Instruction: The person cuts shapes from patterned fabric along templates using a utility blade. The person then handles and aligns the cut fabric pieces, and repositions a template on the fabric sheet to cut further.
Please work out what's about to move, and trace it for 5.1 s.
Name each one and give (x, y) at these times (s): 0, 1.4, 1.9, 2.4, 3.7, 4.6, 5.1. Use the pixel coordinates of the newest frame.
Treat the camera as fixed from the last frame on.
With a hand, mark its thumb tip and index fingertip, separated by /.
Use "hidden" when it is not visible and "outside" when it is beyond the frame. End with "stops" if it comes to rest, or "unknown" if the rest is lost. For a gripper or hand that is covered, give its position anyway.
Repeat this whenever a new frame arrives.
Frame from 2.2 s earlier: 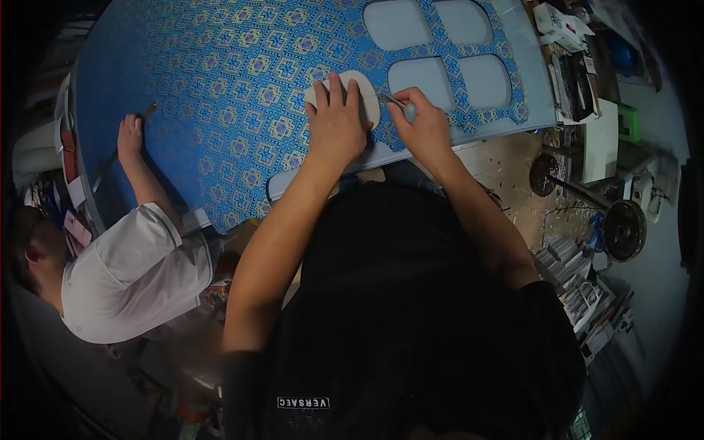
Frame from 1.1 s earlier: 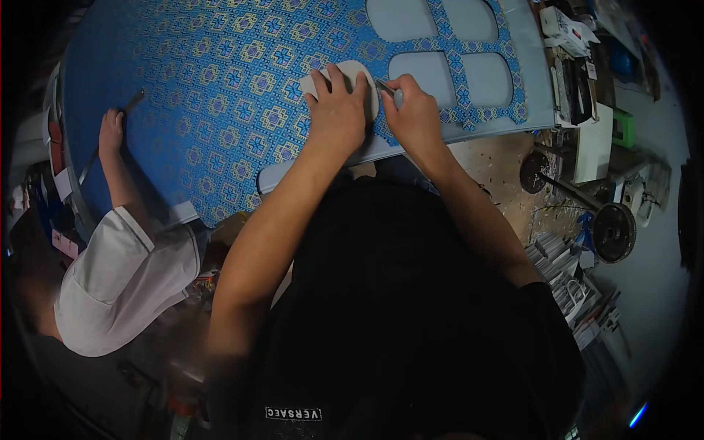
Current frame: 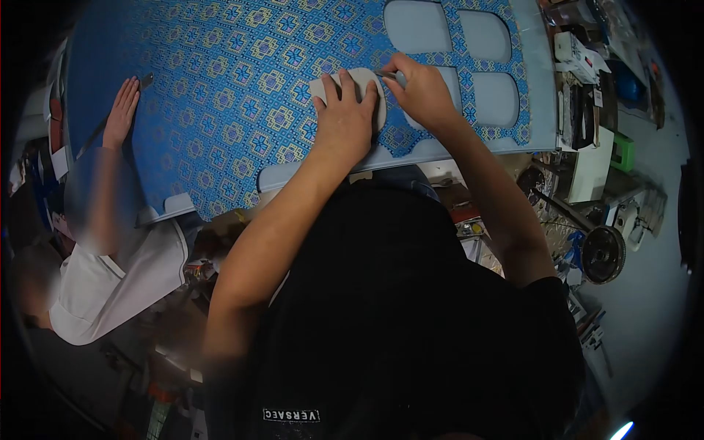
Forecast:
grey-handled utility blade: (393, 76) (367, 55) (312, 67) (312, 68) (389, 90) (384, 88) (384, 85)
left hand: (361, 117)/(370, 82) (361, 121)/(369, 85) (361, 121)/(371, 84) (363, 116)/(371, 86) (359, 138)/(328, 92) (369, 141)/(335, 100) (372, 138)/(337, 99)
right hand: (385, 80)/(391, 72) (365, 64)/(361, 54) (314, 77)/(306, 69) (313, 79)/(304, 69) (394, 91)/(386, 98) (389, 87)/(383, 91) (387, 85)/(382, 88)

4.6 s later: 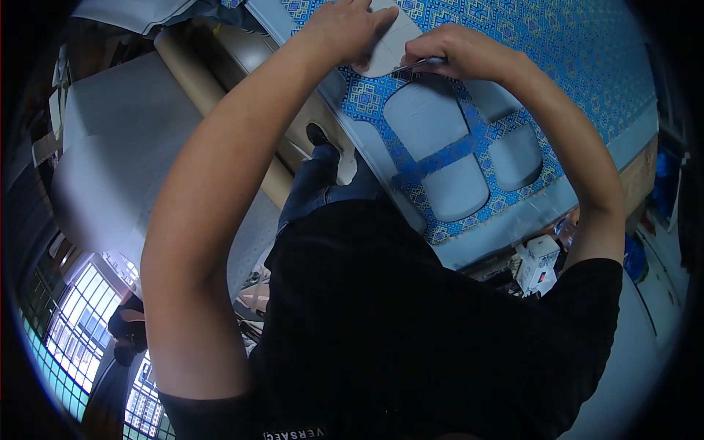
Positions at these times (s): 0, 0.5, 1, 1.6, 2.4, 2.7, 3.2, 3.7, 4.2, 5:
beige cardboard template: (387, 40) (386, 42) (386, 45) (385, 43) (394, 45) (396, 43) (403, 44) (397, 44) (403, 41) (400, 39)
grey-handled utility blade: (417, 64) (421, 63) hidden hidden (395, 79) (395, 78) (379, 83) (370, 83) (348, 57) (337, 37)
left hand: (350, 77)/(380, 25) (355, 79)/(382, 29) (361, 88)/(386, 38) (366, 93)/(390, 46) (362, 93)/(386, 46) (363, 89)/(390, 43) (356, 73)/(389, 30) (359, 44)/(401, 14) (361, 36)/(400, 16) (359, 20)/(409, 14)

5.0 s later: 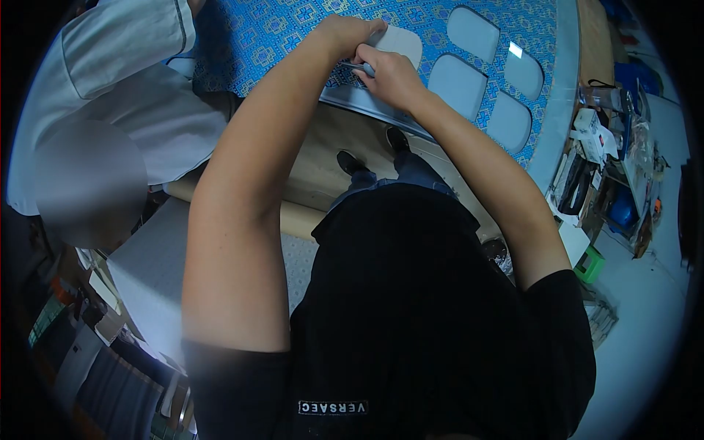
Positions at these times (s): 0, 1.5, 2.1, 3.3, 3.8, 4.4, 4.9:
beige cardboard template: (394, 45) (377, 48) (376, 47) (385, 54) (387, 49) (435, 43) (453, 45)
grey-handled utility blade: (361, 67) hidden (357, 21) hidden (396, 47) (450, 56) (482, 70)
left hand: (355, 50)/(385, 24) (400, 64)/(377, 39) (397, 60)/(382, 34) (402, 63)/(380, 39) (360, 64)/(351, 45) (363, 61)/(363, 37) (379, 45)/(388, 20)

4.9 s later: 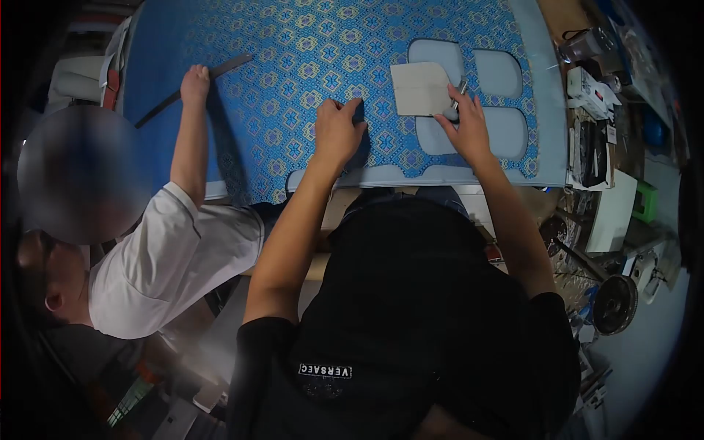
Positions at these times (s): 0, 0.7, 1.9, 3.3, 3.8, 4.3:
beige cardboard template: (422, 89) (422, 89) (530, 144) (544, 157) stops
grey-handled utility blade: (456, 100) (441, 67) (550, 146) (558, 156) stops
cut piece of blue patterned fabric: (359, 123) (367, 122) (422, 186) (456, 276) (458, 270) (466, 277)
left hand: (361, 124)/(357, 97) (388, 128)/(366, 104) (428, 184)/(420, 179) (466, 271)/(450, 271) (467, 265)/(452, 264) (465, 265)/(458, 268)
right hand: (438, 116)/(449, 86) (432, 121)/(434, 60) (525, 169)/(550, 135) (544, 182)/(555, 160) stops

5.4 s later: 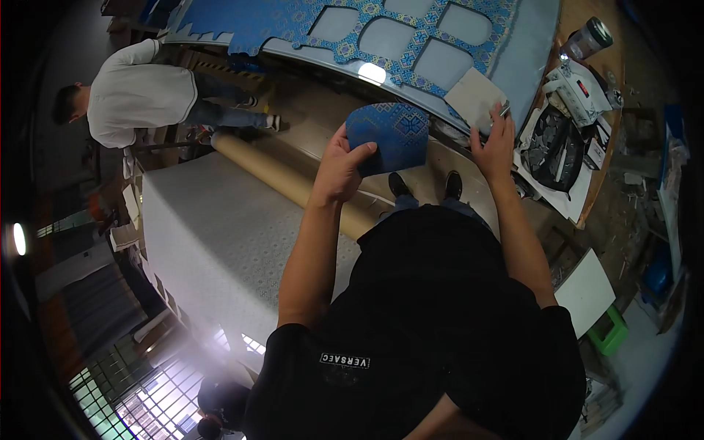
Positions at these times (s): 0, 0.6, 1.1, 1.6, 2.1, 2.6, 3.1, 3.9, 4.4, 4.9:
beige cardboard template: (475, 98) (475, 99) (474, 98) (477, 99) (464, 65) (293, 14) (272, 33) (300, 38) (288, 29) (278, 39)
grey-handled utility blade: (503, 111) (502, 113) (504, 111) (498, 99) (480, 65) (305, 2) (283, 26) (314, 36) (305, 22) (294, 34)
cut piece of blue patterned fabric: (388, 137) (385, 140) (354, 133) (284, 123) (254, 99) (206, 87) (198, 75) (244, 24) (250, 19) (254, 25)
left hand: (376, 144)/(372, 116) (375, 148)/(368, 116) (342, 140)/(337, 115) (273, 137)/(272, 112) (244, 112)/(245, 92) (202, 85)/(206, 80) (198, 64)/(206, 64) (232, 20)/(237, 19) (241, 17)/(238, 20) (250, 21)/(255, 19)
right hand: (475, 129)/(493, 109) (475, 129)/(492, 110) (474, 128)/(496, 106) (471, 127)/(500, 90) (449, 86)/(484, 61) (294, 30)/outside (265, 54)/(284, 22) (288, 61)/(313, 31) (282, 51)/(297, 19) (267, 61)/(287, 31)

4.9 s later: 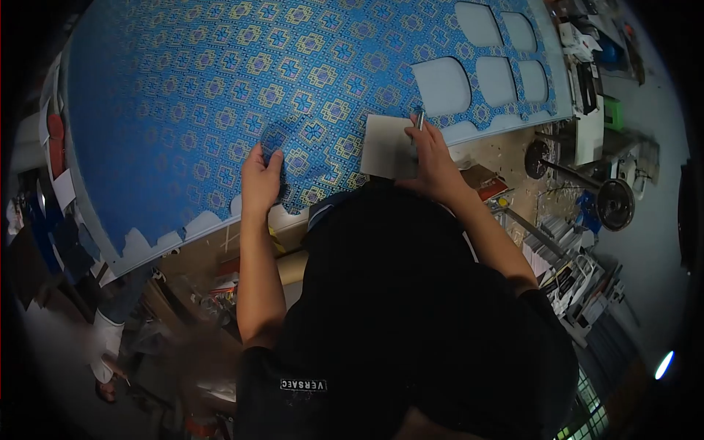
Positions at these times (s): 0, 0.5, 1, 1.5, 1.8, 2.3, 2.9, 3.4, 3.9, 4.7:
beige cardboard template: (389, 146) (397, 126) (414, 128) (385, 111) (338, 106) (380, 98) (375, 107) (377, 104) stops
grey-handled utility blade: (418, 128) (421, 105) (435, 105) (439, 108) (469, 111) (439, 95) (421, 101) (422, 98) stops
cut piece of blue patterned fabric: (294, 151) (293, 150) (279, 155) hidden hidden hidden hidden hidden hidden hidden
left hand: (281, 150)/(282, 142) (275, 152)/(271, 144) (262, 162)/(243, 158) (369, 123)/(357, 114) (333, 84)/(315, 73) (345, 112)/(334, 86) (358, 141)/(343, 114) (359, 136)/(341, 105) (354, 130)/(340, 99) (357, 131)/(341, 99)
right hand: (401, 182)/(407, 129) (415, 158)/(415, 106) (427, 163)/(427, 109) (419, 161)/(432, 101) (445, 126)/(456, 109) (419, 120)/(426, 106) (406, 128)/(409, 111) (405, 126)/(408, 104) (402, 122)/(404, 98) (401, 122)/(404, 98)

